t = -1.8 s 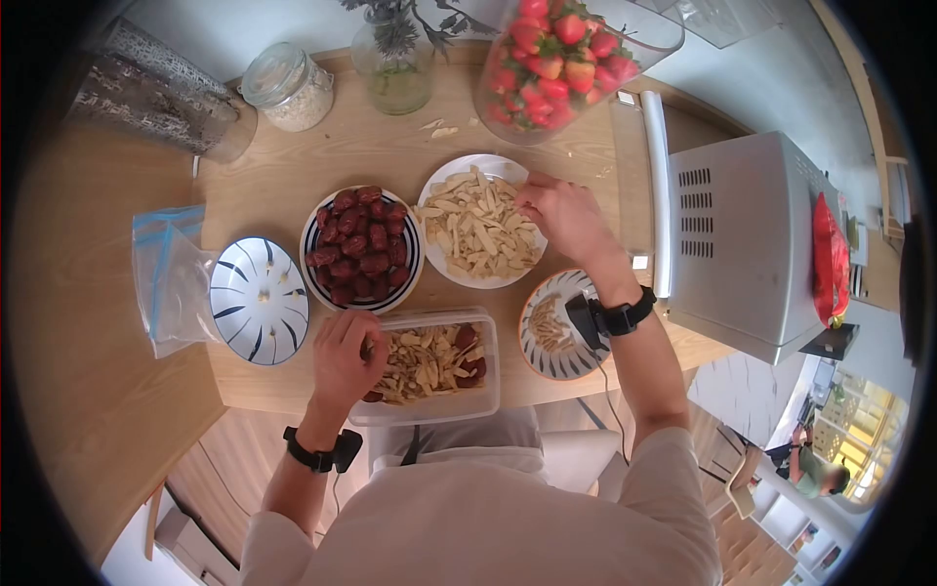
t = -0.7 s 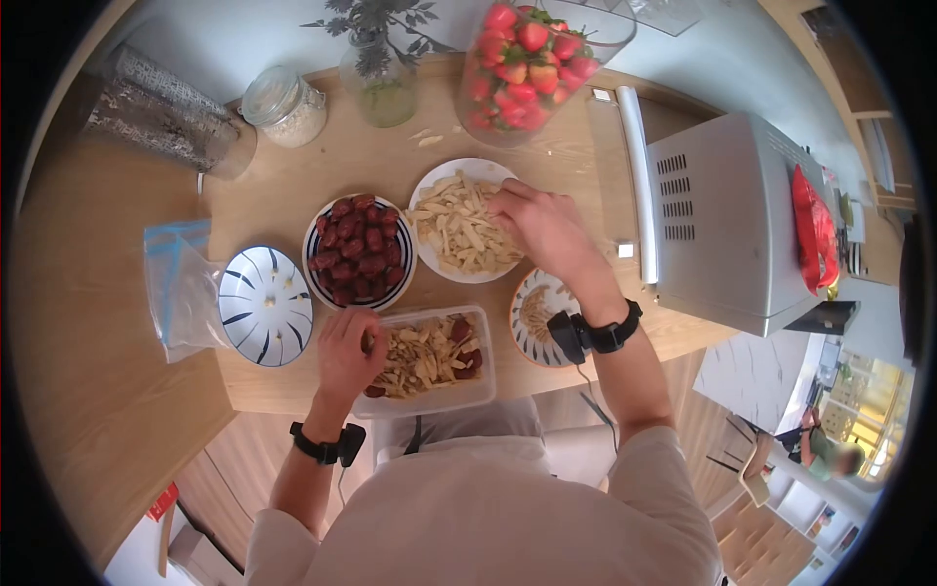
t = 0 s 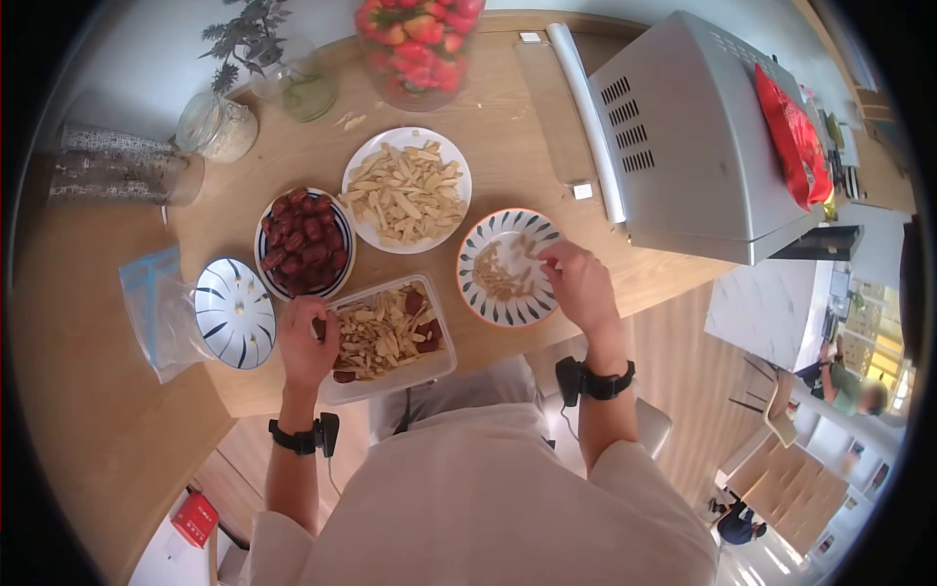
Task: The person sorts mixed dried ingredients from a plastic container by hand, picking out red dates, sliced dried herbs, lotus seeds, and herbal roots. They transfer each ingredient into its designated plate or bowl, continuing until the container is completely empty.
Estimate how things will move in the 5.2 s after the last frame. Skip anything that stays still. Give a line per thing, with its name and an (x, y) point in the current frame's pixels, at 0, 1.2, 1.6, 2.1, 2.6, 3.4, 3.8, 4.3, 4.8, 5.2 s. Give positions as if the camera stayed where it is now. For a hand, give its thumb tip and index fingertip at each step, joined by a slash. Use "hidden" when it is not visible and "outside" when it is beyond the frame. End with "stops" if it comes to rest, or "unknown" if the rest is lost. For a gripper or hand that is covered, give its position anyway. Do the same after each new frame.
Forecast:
small dried root piece: hidden hidden hidden (386, 207) (460, 221) hidden hidden hidden hidden hidden
left hand: (327, 315)/(319, 316) (325, 320)/(318, 318) (325, 318)/(317, 316) (325, 319)/(317, 317) (323, 316)/(315, 317) (327, 318)/(319, 319) (328, 353)/(320, 350) (317, 370)/(311, 366) stops
right hand: (546, 267)/(545, 258) (395, 204)/(392, 205) (390, 206)/(391, 205) (395, 204)/(392, 202) (463, 221)/(462, 212) (485, 302)/(485, 297) (426, 352)/(429, 348) (391, 345)/(396, 332) (373, 345)/(382, 337) (364, 343)/(369, 331)

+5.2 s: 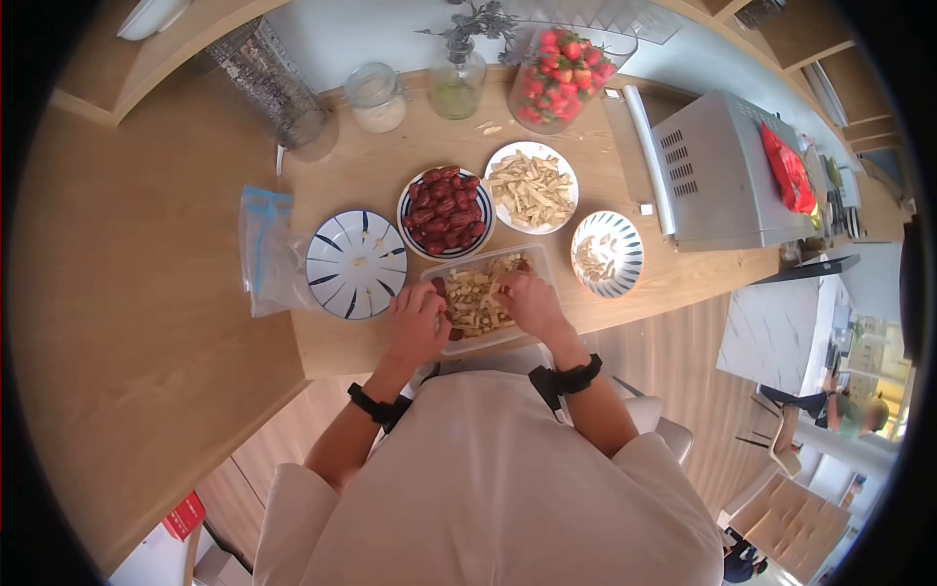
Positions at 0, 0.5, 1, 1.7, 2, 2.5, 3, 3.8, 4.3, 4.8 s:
dried red date: (454, 334) (454, 334) (454, 334) (454, 334) (454, 334) (454, 334) (454, 334) (474, 302) (490, 278) (442, 236)
long pale herb slice: (495, 294) (497, 287) (518, 278) (569, 177) (550, 176) hidden hidden hidden hidden hidden
left hand: (440, 317)/(440, 309) (458, 287)/(459, 276) (480, 270)/(480, 266) (479, 269)/(479, 264) (480, 270)/(479, 264) (481, 269)/(479, 265) (480, 265)/(478, 262) (478, 320)/(476, 322) (495, 288)/(491, 274) (447, 238)/(443, 224)
right hand: (499, 296)/(502, 287) (514, 290)/(516, 281) (526, 284)/(527, 278) (567, 184)/(568, 176) (553, 181)/(552, 173) (577, 246)/(578, 238) (546, 297)/(547, 291) (533, 288)/(535, 283) stops

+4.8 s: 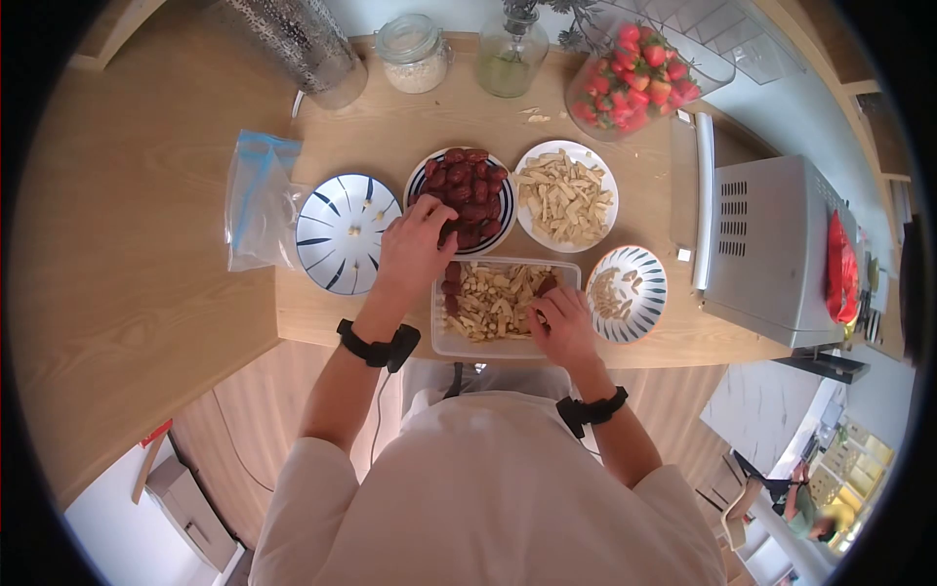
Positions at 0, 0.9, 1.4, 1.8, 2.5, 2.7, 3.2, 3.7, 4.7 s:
dried red date: (451, 305) hidden hidden hidden (449, 228) (450, 230) hidden hidden hidden
pale dried herb slice: hidden hidden hidden hidden hidden hidden hidden (501, 299) (595, 244)
left hand: (452, 234)/(451, 217) (464, 329)/(473, 315) (464, 324)/(466, 316) (462, 317)/(461, 315) (453, 238)/(456, 217) (455, 237)/(458, 220) (459, 275)/(477, 257) stops
right hand: (533, 312)/(536, 308) (534, 313)/(538, 311) (535, 311)/(538, 310) (535, 312)/(538, 309) (533, 312)/(539, 313) (533, 312)/(539, 313) (524, 319)/(524, 306) (506, 328)/(500, 303) (597, 255)/(596, 246)

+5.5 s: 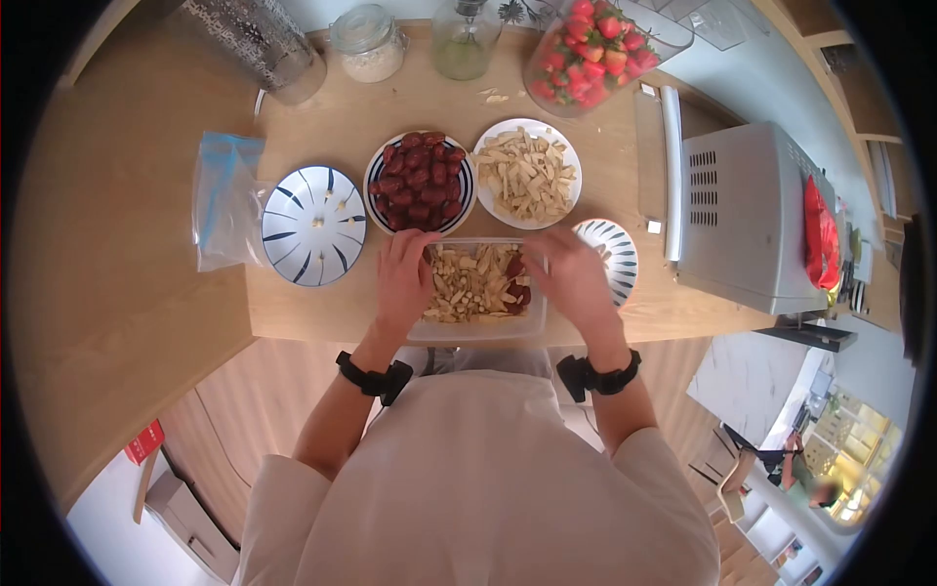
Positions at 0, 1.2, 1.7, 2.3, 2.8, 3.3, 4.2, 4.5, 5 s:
pale dried herb slice: hidden hidden (503, 260) (497, 263) (566, 153) (558, 149) hidden hidden hidden
pale dried herb slice: hidden hidden hidden hidden hidden hidden hidden (488, 296) (486, 276)
right hand: (532, 261)/(532, 245) (509, 289)/(503, 285) (500, 270)/(502, 261) (496, 271)/(503, 268) (573, 164)/(567, 155) (556, 177)/(553, 164) (495, 296)/(500, 289) (494, 301)/(495, 299) (495, 278)/(490, 273)

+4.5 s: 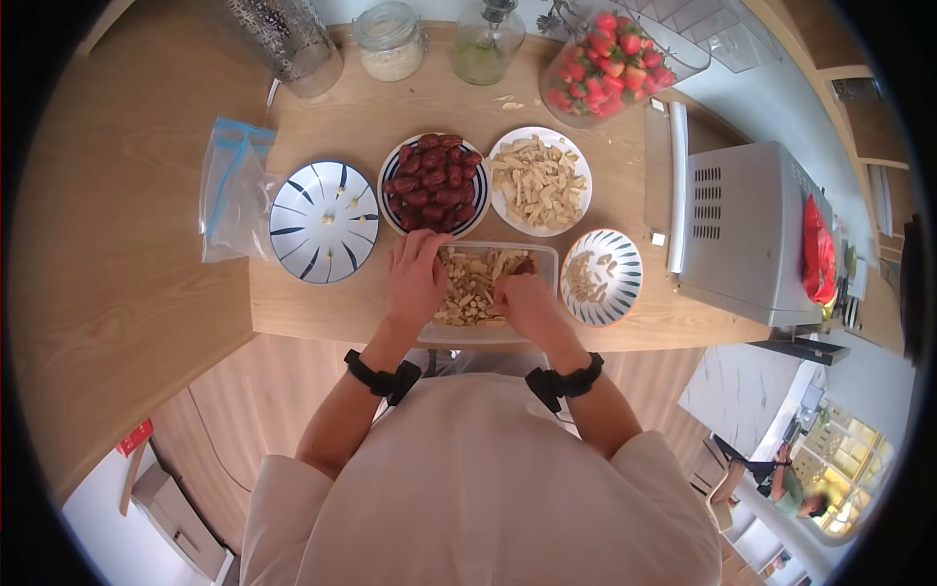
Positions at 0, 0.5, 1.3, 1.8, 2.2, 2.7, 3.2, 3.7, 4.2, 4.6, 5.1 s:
pale dried herb slice: (496, 300) (498, 281) (561, 189) hidden hidden hidden hidden hidden hidden hidden hidden
pale dried herb slice: hidden hidden hidden hidden hidden (495, 305) (540, 231) (552, 167) hidden hidden hidden
right hand: (502, 306)/(503, 303) (506, 283)/(502, 278) (563, 194)/(569, 185) (511, 308)/(510, 295) (505, 310)/(503, 308) (500, 311)/(503, 306) (547, 239)/(551, 238) (559, 173)/(558, 168) (543, 230)/(544, 225) (501, 291)/(497, 276) (505, 279)/(498, 268)

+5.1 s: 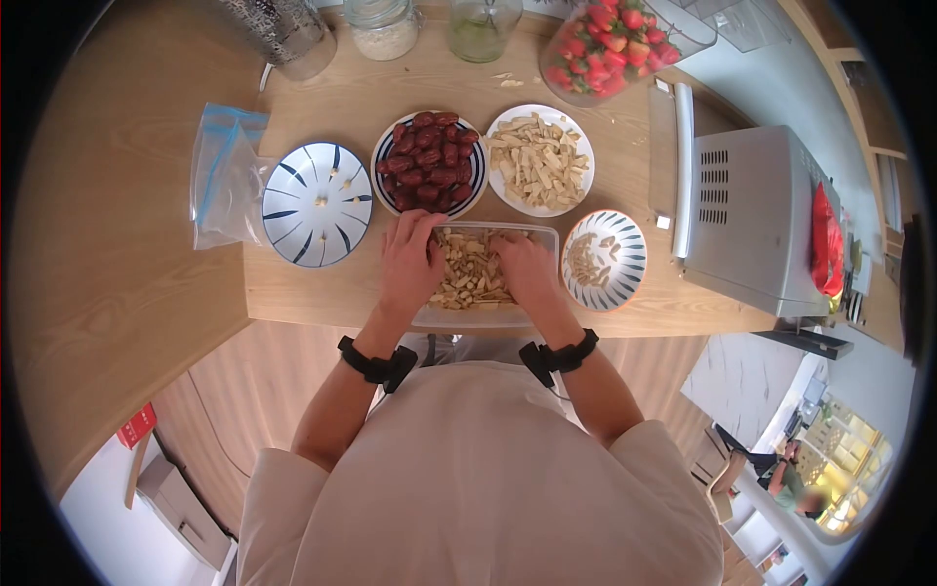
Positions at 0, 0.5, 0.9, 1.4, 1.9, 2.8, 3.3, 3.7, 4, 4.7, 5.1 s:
pale dried herb slice: hidden (534, 196) (550, 163) hidden hidden hidden hidden hidden hidden hidden hidden
thin dried root piece: hidden hidden hidden hidden hidden (485, 263) (528, 267) (603, 264) (617, 259) hidden hidden
right hand: (503, 261)/(496, 249) (541, 194)/(540, 189) (550, 167)/(555, 156) (485, 269)/(498, 251) (470, 273)/(490, 247) (488, 266)/(493, 261) (532, 275)/(531, 270) (608, 271)/(607, 262) (625, 269)/(625, 258) (547, 287)/(548, 274) (464, 278)/(485, 266)

